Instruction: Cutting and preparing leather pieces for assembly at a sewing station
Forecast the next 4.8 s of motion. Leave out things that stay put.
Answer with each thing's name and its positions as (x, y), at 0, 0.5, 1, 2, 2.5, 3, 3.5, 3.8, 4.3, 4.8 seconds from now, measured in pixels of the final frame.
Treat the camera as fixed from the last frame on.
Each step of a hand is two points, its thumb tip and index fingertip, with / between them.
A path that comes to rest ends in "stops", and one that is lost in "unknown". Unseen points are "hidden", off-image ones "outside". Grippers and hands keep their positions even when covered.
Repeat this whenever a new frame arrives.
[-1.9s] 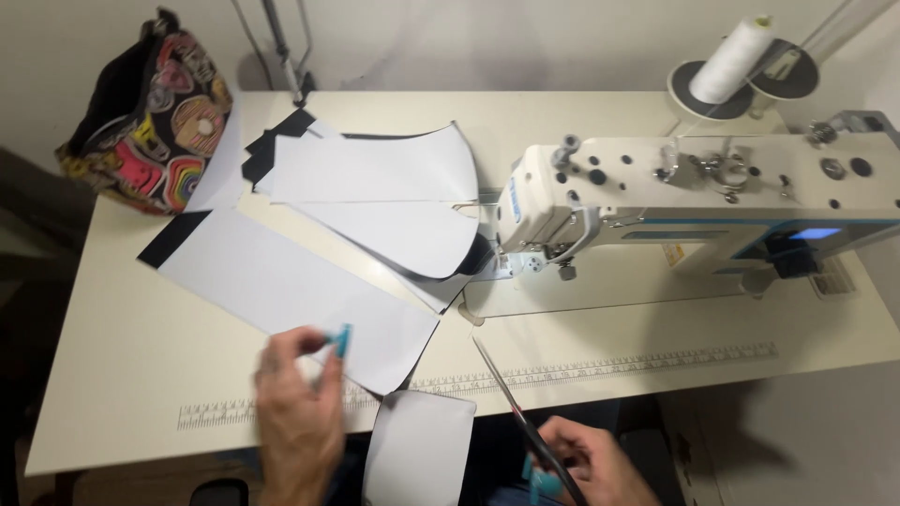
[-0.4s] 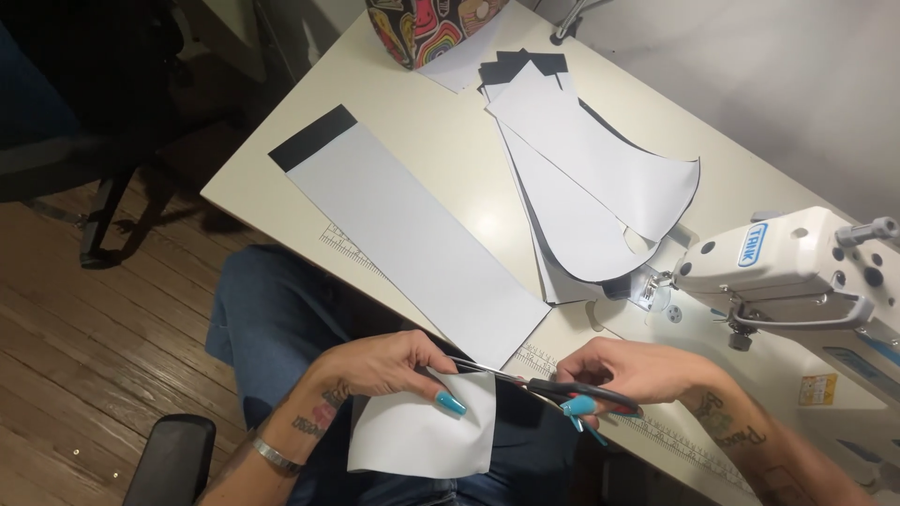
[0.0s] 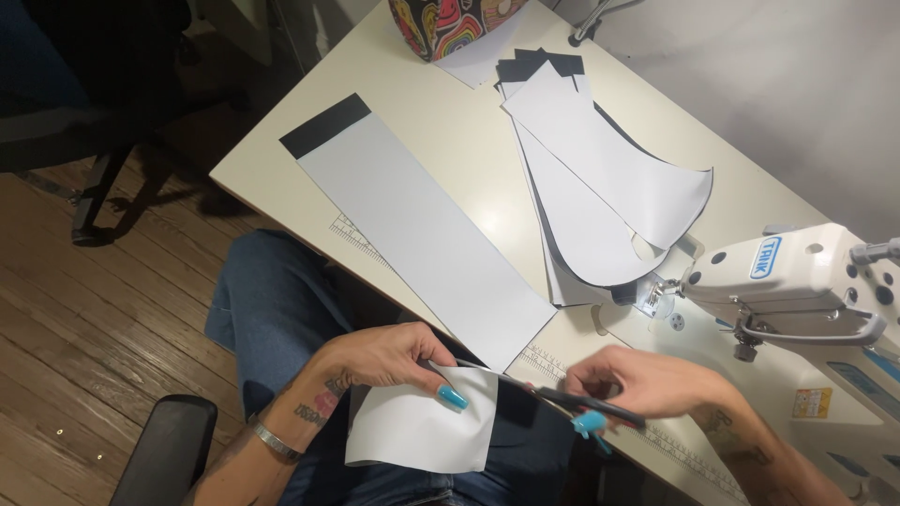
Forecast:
scissors with black and red handles: (541, 392) (536, 391) (537, 392) outside (674, 504) (633, 492) (683, 432) (668, 392) (546, 422) (514, 446)
black leather strip with white backing: (422, 422) (422, 426) (418, 433) (420, 195) stops
black leather strip with white backing: (605, 157) (605, 157) (605, 157) (605, 157) (604, 164) (566, 209) (524, 212) (524, 212) (507, 223) (523, 210)
left hand: (455, 400)/(464, 403) (455, 404)/(464, 406) (452, 412)/(460, 411) (564, 237)/(543, 233) (683, 177)/(692, 180) (565, 284)/(536, 271) (426, 285)/(416, 257) (516, 344)/(461, 289) (478, 298)/(470, 308) (440, 326)/(432, 338)
right hand: (576, 430)/(593, 416) (562, 422)/(584, 421) (565, 429)/(597, 422) outside unknown

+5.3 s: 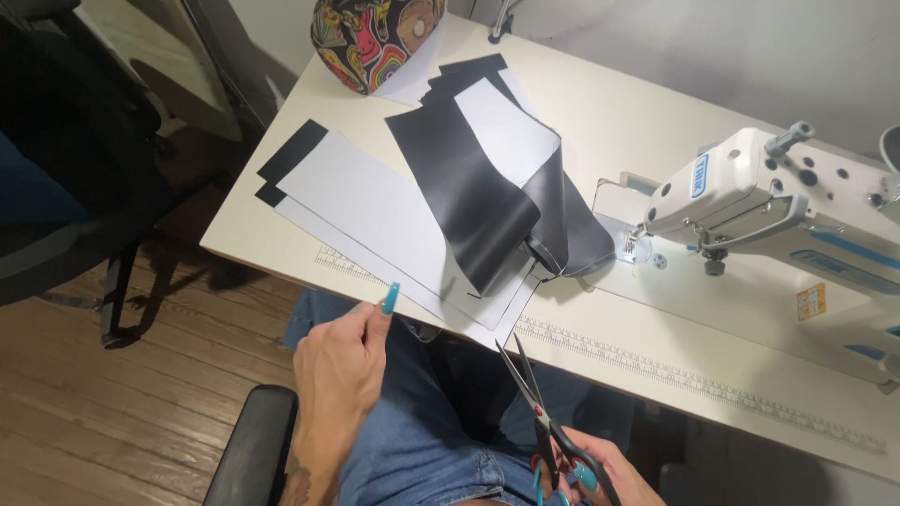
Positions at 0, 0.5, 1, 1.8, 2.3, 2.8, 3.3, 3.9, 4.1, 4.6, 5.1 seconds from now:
scissors with black and red handles: (541, 416) (544, 427) (515, 424) (453, 359) (453, 346) (485, 376) (571, 320) (549, 321) (541, 285) (545, 261) (551, 296)
left hand: (392, 310)/(368, 346) (470, 354)/(460, 342) (420, 335)/(420, 372) (389, 361)/(401, 398) (404, 384)/(400, 415) (315, 327)/(330, 341) (506, 227)/(502, 144) (503, 238)/(497, 207) (503, 249)/(499, 211) (519, 251)/(521, 235) (527, 256)/(531, 243)
right hand: (550, 444)/(541, 461) (550, 461)/(536, 460) (526, 479)/(523, 475) (494, 399)/(458, 406) (497, 379)/(448, 407) (506, 407)/(510, 423) (585, 355)/(561, 377) (562, 361)/(558, 360) (550, 342)/(570, 337) (587, 298)/(550, 316) (541, 356)/(569, 340)

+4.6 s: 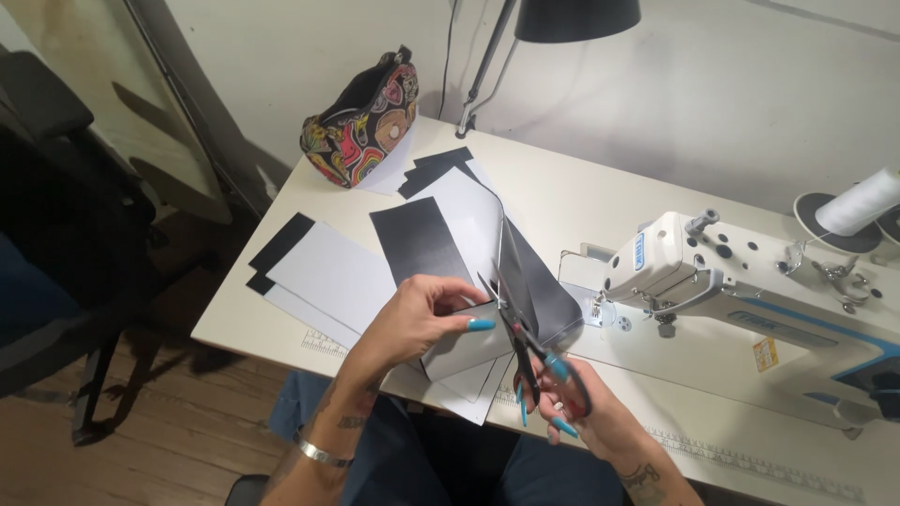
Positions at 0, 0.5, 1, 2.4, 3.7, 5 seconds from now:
scissors with black and red handles: (515, 329) (524, 360) (527, 334) (636, 415) (504, 450) (516, 396)
black leather strip with white backing: (429, 267) (440, 268) (441, 271) (376, 290) (278, 270) (278, 270)
black leather strip with white backing: (475, 225) (475, 225) (475, 225) (475, 225) (366, 289) (366, 294)
left hand: (489, 322)/(490, 307) (497, 326)/(499, 314) (500, 335)/(501, 313) (313, 215)/(313, 181) (420, 367)/(437, 342) (408, 389)/(420, 395)
right hand: (554, 362)/(524, 381) (519, 420)/(544, 402) (519, 390)/(548, 384) (617, 472)/(619, 437) (514, 491)/(507, 502) (544, 431)/(549, 438)

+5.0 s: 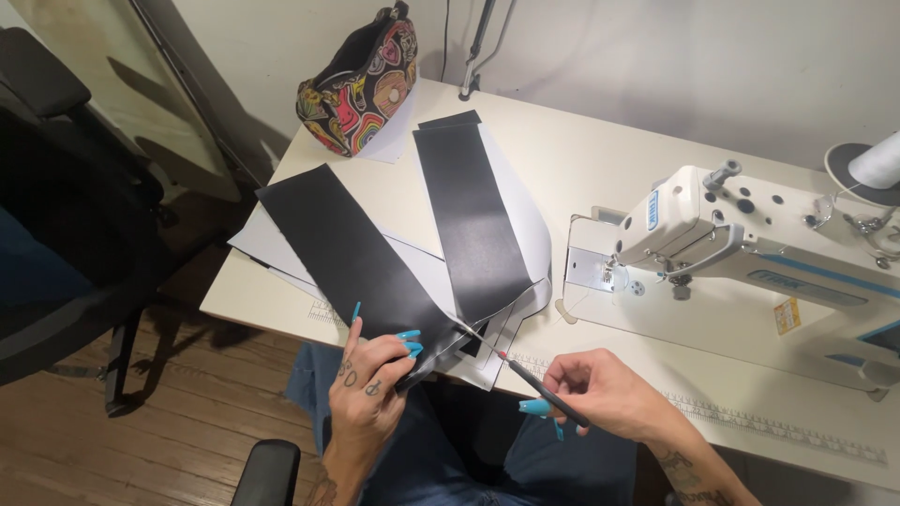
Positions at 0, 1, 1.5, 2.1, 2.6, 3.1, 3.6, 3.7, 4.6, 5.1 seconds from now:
scissors with black and red handles: (515, 365) (547, 362) (590, 385) (562, 330) (561, 297) (656, 350) (644, 389) (648, 394) (884, 447) (855, 453)
black leather strip with white backing: (359, 267) (367, 269) (367, 231) stops
black leather strip with white backing: (471, 218) (471, 218) (470, 211) (466, 221) (460, 221) (360, 238) (339, 289) (332, 281) stops
black leather strip with white backing: (523, 218) (523, 218) (523, 218) (523, 218) (523, 218) (523, 218) (523, 218) (523, 218) (517, 217) (552, 152)
left hand: (401, 361)/(413, 366) (434, 385)/(438, 361) (485, 299)/(513, 279) (467, 319)/(498, 303) (451, 306)/(479, 289) (264, 242)/(252, 235) (280, 210)/(221, 173) (331, 191)/(300, 153) (540, 302)/(547, 286) (486, 137)/(491, 98)
right hand: (543, 399)/(548, 406) (557, 408)/(565, 408) (602, 413)/(584, 439) (564, 366)/(565, 383) (563, 332)/(555, 336) (667, 388)/(627, 395) (649, 449)/(631, 427) (651, 454)/(641, 436) outside unknown

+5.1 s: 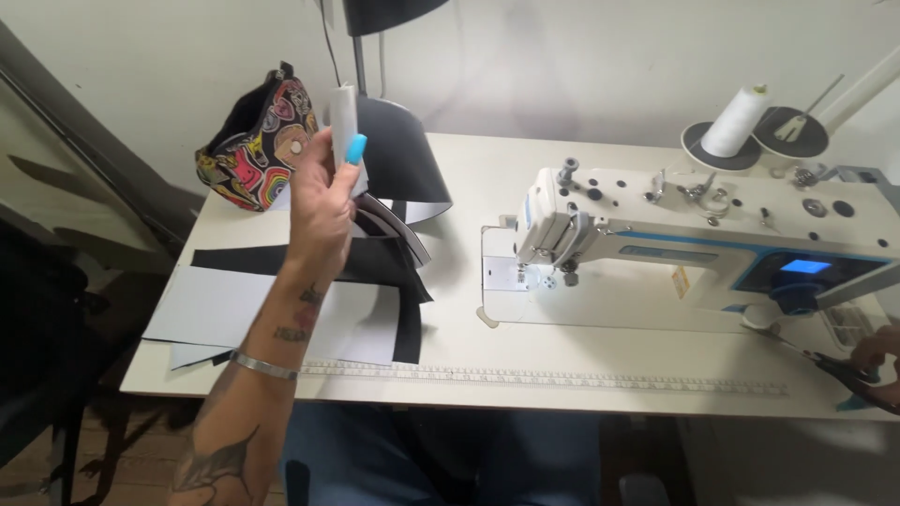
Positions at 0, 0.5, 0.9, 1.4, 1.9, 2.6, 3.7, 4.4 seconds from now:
scissors with black and red handles: (772, 381) (740, 393) (534, 348) (431, 295) (423, 293) (423, 297) (608, 393) outside
black leather strip with white backing: (397, 162) (359, 196) (374, 217) (354, 221) (359, 219) (353, 218) (322, 330) (338, 279)
left hand: (357, 160)/(353, 126) (348, 213)/(338, 186) (375, 229)/(389, 201) (373, 232)/(376, 209) (375, 232)/(379, 213) (372, 229)/(378, 207) (481, 364)/(450, 299) (408, 294)/(388, 241)

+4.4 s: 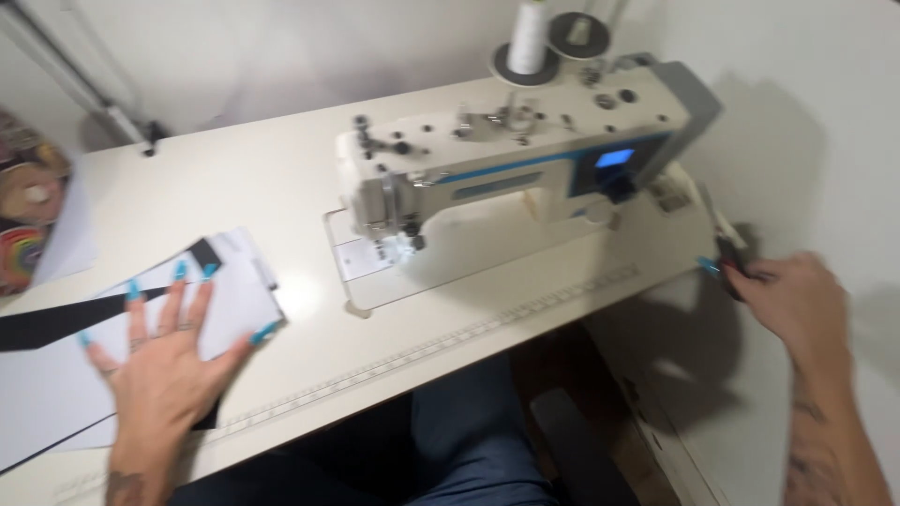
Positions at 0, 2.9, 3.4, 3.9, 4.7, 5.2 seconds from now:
scissors with black and red handles: (726, 246) hidden hidden hidden (663, 238) (663, 238)
black leather strip with white backing: (105, 365) hidden hidden hidden (95, 341) (95, 341)
right hand: (727, 268)/(751, 301) outside unknown

